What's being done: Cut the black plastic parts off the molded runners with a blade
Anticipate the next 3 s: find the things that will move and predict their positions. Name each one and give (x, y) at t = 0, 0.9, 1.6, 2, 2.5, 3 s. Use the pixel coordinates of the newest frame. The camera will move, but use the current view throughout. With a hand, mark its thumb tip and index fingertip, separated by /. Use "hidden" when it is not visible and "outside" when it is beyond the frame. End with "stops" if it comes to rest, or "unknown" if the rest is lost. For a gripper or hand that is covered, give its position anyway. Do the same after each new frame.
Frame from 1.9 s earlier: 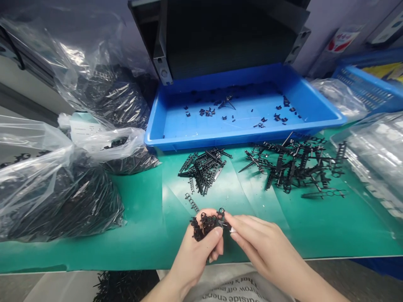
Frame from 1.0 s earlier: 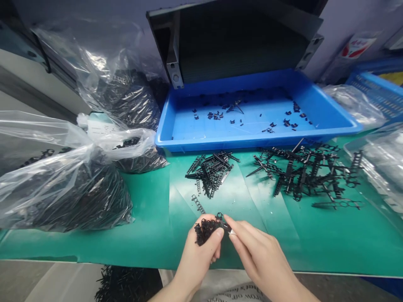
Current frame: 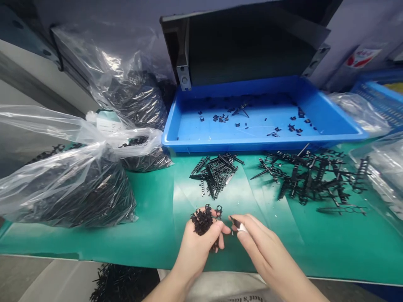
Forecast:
white-handled craft knife: (241, 227) (238, 235) (253, 237) (254, 227) (259, 222) (248, 234)
bunch of black plastic parts: (202, 221) (209, 225) (194, 175) (216, 225) (225, 225) (223, 223)
black plastic ladder-shaped part: (219, 216) (228, 222) hidden hidden hidden hidden
left hand: (223, 219)/(218, 217) (227, 227)/(223, 225) (199, 179)/(199, 176) (233, 237)/(226, 241) (246, 233)/(238, 227) (238, 228)/(229, 238)
right hand: (239, 230)/(225, 220) (241, 237)/(225, 223) (242, 233)/(232, 219) (234, 225)/(224, 224) (237, 214)/(233, 215) (249, 236)/(232, 220)

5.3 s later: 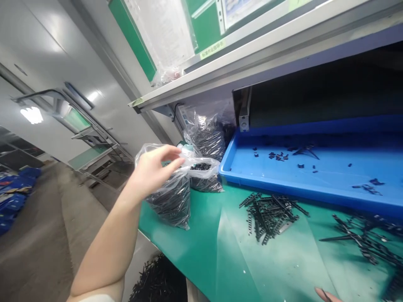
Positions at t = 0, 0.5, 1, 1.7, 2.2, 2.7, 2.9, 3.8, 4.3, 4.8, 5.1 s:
bunch of black plastic parts: hidden hidden (261, 242) (282, 289) (282, 290) (280, 289) (279, 287) (263, 249) (233, 208) (254, 290) (267, 298)
black plastic ladder-shaped part: hidden hidden hidden hidden hidden hidden hidden (248, 200) (246, 203) (286, 290) outside
left hand: (186, 166)/(184, 162) (257, 205)/(262, 204) (266, 243)/(266, 243) (288, 293)/(285, 297) (286, 294)/(282, 293) (288, 296)/(281, 294) (286, 290)/(278, 291) (261, 243)/(261, 244) (236, 212)/(236, 214) outside outside

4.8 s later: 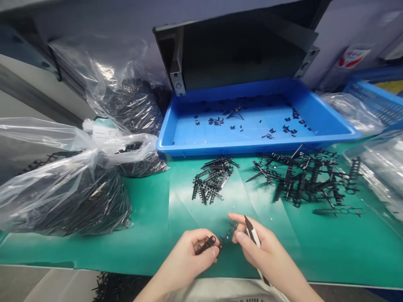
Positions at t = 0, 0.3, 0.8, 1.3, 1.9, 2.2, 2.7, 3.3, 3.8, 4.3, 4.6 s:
white-handled craft knife: (254, 237) (254, 242) (240, 245) (236, 244) (234, 244) (239, 238) (251, 240) (250, 238) (240, 248) (236, 247) (235, 242)
bunch of black plastic parts: (207, 245) (216, 245) (214, 237) (214, 238) (213, 239) (198, 205) (204, 232) (210, 241) (211, 242) (212, 245) (213, 241)
black plastic ladder-shaped part: (228, 234) (234, 242) (228, 232) (227, 231) (225, 232) hidden hidden hidden hidden hidden hidden
left hand: (218, 250)/(217, 253) (233, 250)/(232, 247) (231, 238)/(227, 234) (226, 236)/(225, 234) (223, 236)/(223, 237) (202, 205)/(202, 205) (212, 234)/(209, 237) (232, 241)/(229, 237) (230, 241)/(227, 235) (228, 240)/(226, 237) (227, 235)/(223, 236)
right hand: (234, 228)/(224, 222) (234, 232)/(225, 229) (239, 247)/(222, 229) (239, 247)/(222, 229) (237, 247)/(222, 229) (238, 243)/(226, 223) (234, 234)/(225, 224) (243, 240)/(229, 227) (241, 250)/(226, 233) (239, 248)/(223, 232) (238, 245)/(225, 227)

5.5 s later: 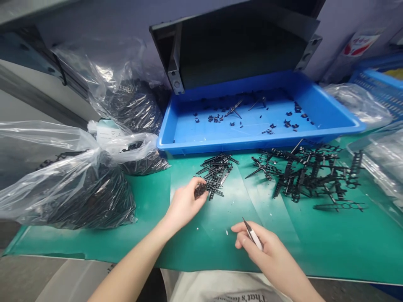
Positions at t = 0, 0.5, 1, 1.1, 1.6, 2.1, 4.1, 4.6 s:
white-handled craft knife: (256, 239) (255, 234) (248, 241) (248, 246) (236, 234) (234, 235) hidden hidden
bunch of black plastic parts: (200, 190) (211, 235) (209, 227) (207, 225) (208, 228) (210, 230) hidden hidden
left hand: (204, 193)/(207, 189) (213, 217)/(219, 216) (225, 219)/(229, 218) (224, 218)/(230, 216) (225, 224)/(224, 224) (225, 230)/(222, 226) unknown
right hand: (239, 233)/(230, 235) (231, 225)/(236, 241) (227, 232)/(235, 254) (231, 236)/(236, 254) (235, 235)/(219, 219) (236, 237)/(220, 221) unknown

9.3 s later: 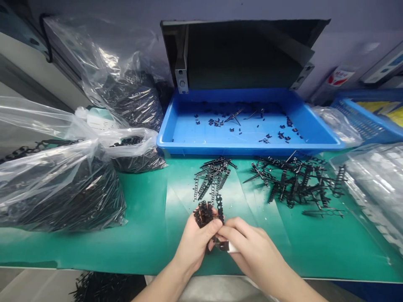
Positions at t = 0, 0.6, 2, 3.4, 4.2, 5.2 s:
white-handled craft knife: (232, 247) (237, 229) (227, 222) (235, 228) (232, 229) (235, 228)
bunch of black plastic parts: (204, 216) (206, 225) (194, 219) (203, 221) (206, 222) (196, 229)
left hand: (222, 215)/(216, 214) (226, 223)/(222, 219) (212, 213)/(206, 214) (221, 217)/(222, 226) (222, 222)/(220, 223) (203, 227)/(207, 241)
right hand: (234, 239)/(214, 233) (237, 231)/(221, 216) (222, 219)/(218, 206) (235, 229)/(220, 213) (234, 228)/(221, 215) (220, 227)/(218, 230)

